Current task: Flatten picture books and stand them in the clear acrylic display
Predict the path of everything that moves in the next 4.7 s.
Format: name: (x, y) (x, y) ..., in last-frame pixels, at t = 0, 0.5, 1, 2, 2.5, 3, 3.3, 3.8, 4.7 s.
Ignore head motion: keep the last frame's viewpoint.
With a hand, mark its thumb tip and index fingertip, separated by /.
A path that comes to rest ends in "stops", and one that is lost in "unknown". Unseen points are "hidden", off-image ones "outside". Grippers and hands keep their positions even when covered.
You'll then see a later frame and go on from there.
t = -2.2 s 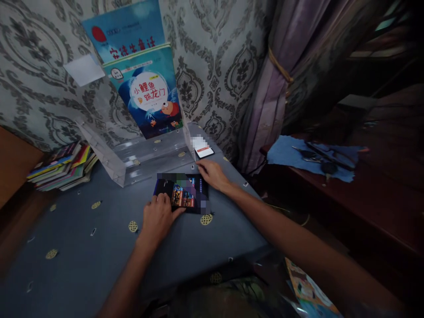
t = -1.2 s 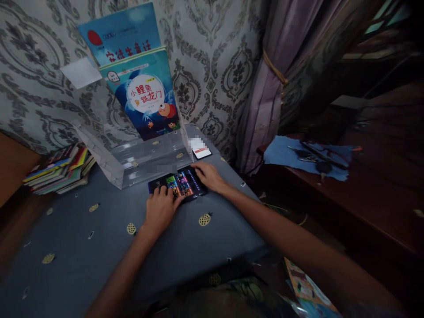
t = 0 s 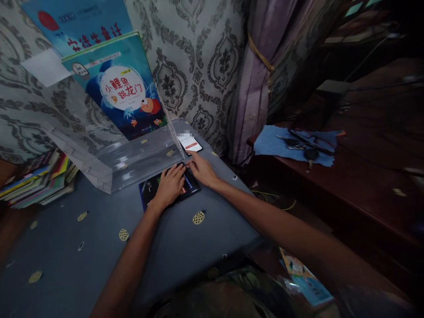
dark blue military sports picture book: (170, 187) (170, 188) (170, 188) (166, 178) (157, 187) (168, 190) (171, 191) stops
left hand: (183, 177)/(187, 168) (191, 189)/(192, 178) (192, 198)/(188, 183) (157, 177)/(157, 187) (127, 169)/(134, 175) (145, 181)/(148, 185) (146, 185)/(149, 180) (153, 188)/(154, 180) (170, 175)/(176, 168)
right hand: (191, 163)/(184, 151) (190, 164)/(184, 153) (189, 166)/(182, 155) (185, 153)/(181, 159) (173, 174)/(176, 175) (175, 175)/(178, 176) (182, 173)/(177, 169) stops

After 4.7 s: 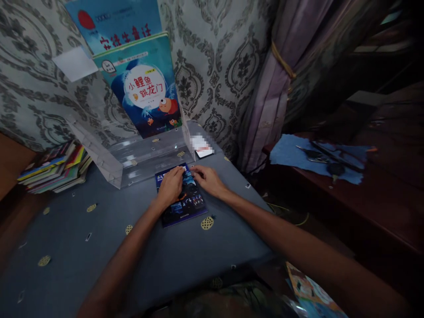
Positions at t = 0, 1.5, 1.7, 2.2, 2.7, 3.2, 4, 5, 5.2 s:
dark blue military sports picture book: (180, 193) (180, 192) (179, 192) (179, 191) (179, 191) (180, 192) (180, 192) (163, 205) (158, 205)
left hand: (180, 176)/(187, 170) (201, 222)/(199, 191) (201, 217)/(199, 191) (199, 215)/(205, 207) (186, 223)/(199, 212) (167, 227)/(175, 214) (177, 189)/(177, 182) (186, 200)/(180, 184) (175, 207)/(179, 192)

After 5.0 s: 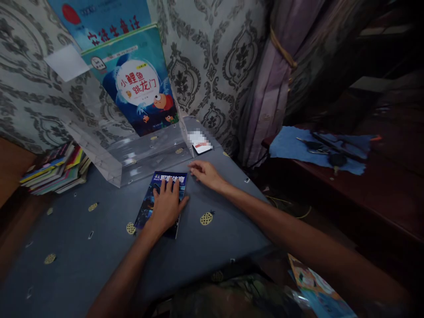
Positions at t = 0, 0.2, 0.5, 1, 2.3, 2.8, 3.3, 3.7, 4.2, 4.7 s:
dark blue military sports picture book: (162, 202) (157, 202) (156, 202) (158, 201) (159, 205) (172, 195) stops
left hand: (185, 196)/(179, 181) (175, 203)/(178, 189) (178, 199)/(177, 195) (178, 196)/(177, 195) (146, 203)/(147, 194) (159, 207)/(156, 204) (181, 214)/(177, 204) (185, 214)/(184, 205) (180, 214)/(184, 205) (186, 216)/(185, 206)
right hand: (191, 169)/(186, 167) (188, 174)/(183, 172) (187, 178)/(181, 177) (188, 177)/(180, 176) (183, 183)/(178, 182) (177, 170)/(173, 170) (179, 171)/(172, 169) (185, 179)/(176, 177) (187, 191)/(180, 184) (191, 213)/(178, 188)

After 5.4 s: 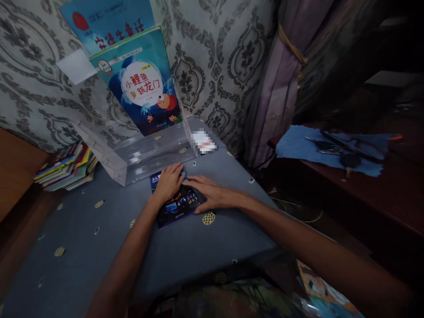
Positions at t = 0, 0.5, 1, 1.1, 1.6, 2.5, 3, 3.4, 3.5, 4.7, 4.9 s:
dark blue military sports picture book: (176, 196) (174, 193) (173, 193) (173, 193) (176, 192) (176, 192) (174, 193) (174, 192) (174, 191) (167, 196) (173, 201)
left hand: (183, 175)/(184, 167) (171, 184)/(170, 175) (165, 187)/(164, 177) (164, 187)/(164, 177) (164, 187)/(164, 177) (164, 187)/(165, 178) (162, 187)/(161, 178) (156, 185)/(154, 177) (151, 182)/(149, 175) (140, 195)/(148, 195) (148, 201)/(157, 204)
right hand: (193, 213)/(180, 183) (194, 213)/(182, 190) (171, 194)/(165, 182) (168, 192)/(163, 180) (170, 183)/(173, 169) (177, 192)/(173, 168) (192, 212)/(182, 177) (191, 212)/(182, 180) (192, 212)/(182, 180) (190, 180)/(181, 183) (195, 185)/(184, 189)

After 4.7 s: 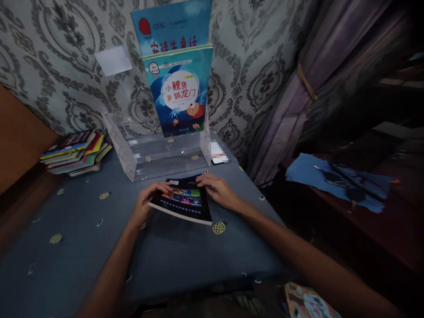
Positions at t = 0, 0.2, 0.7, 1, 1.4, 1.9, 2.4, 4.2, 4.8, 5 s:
dark blue military sports picture book: (183, 199) (187, 205) (190, 210) (189, 210) (189, 209) (187, 210) (190, 204) (176, 162) (188, 138) (187, 118)
left hand: (162, 194)/(166, 195) (168, 201)/(173, 205) (171, 218)/(176, 219) (169, 218)/(175, 219) (168, 220)/(176, 218) (170, 218)/(176, 218) (170, 205)/(173, 205) (160, 166)/(167, 166) (164, 146)/(162, 141) (160, 128)/(162, 123)
right hand: (205, 186)/(195, 188) (207, 193)/(197, 195) (177, 198)/(167, 192) (182, 195)/(180, 182) (186, 200)/(186, 184) (192, 244)/(183, 215) (211, 206)/(199, 197) (194, 164)/(189, 164) (208, 141)/(203, 142) (209, 120)/(203, 124)

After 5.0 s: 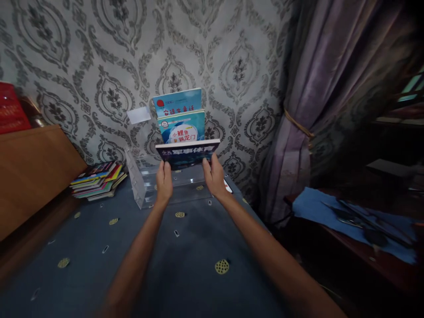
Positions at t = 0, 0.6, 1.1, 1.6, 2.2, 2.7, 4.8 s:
left hand: (166, 163)/(169, 158) (171, 162)/(176, 168) (173, 167)/(176, 171) (172, 167)/(175, 173) (172, 167)/(175, 172) (172, 167)/(175, 173) (125, 159)/(134, 162)

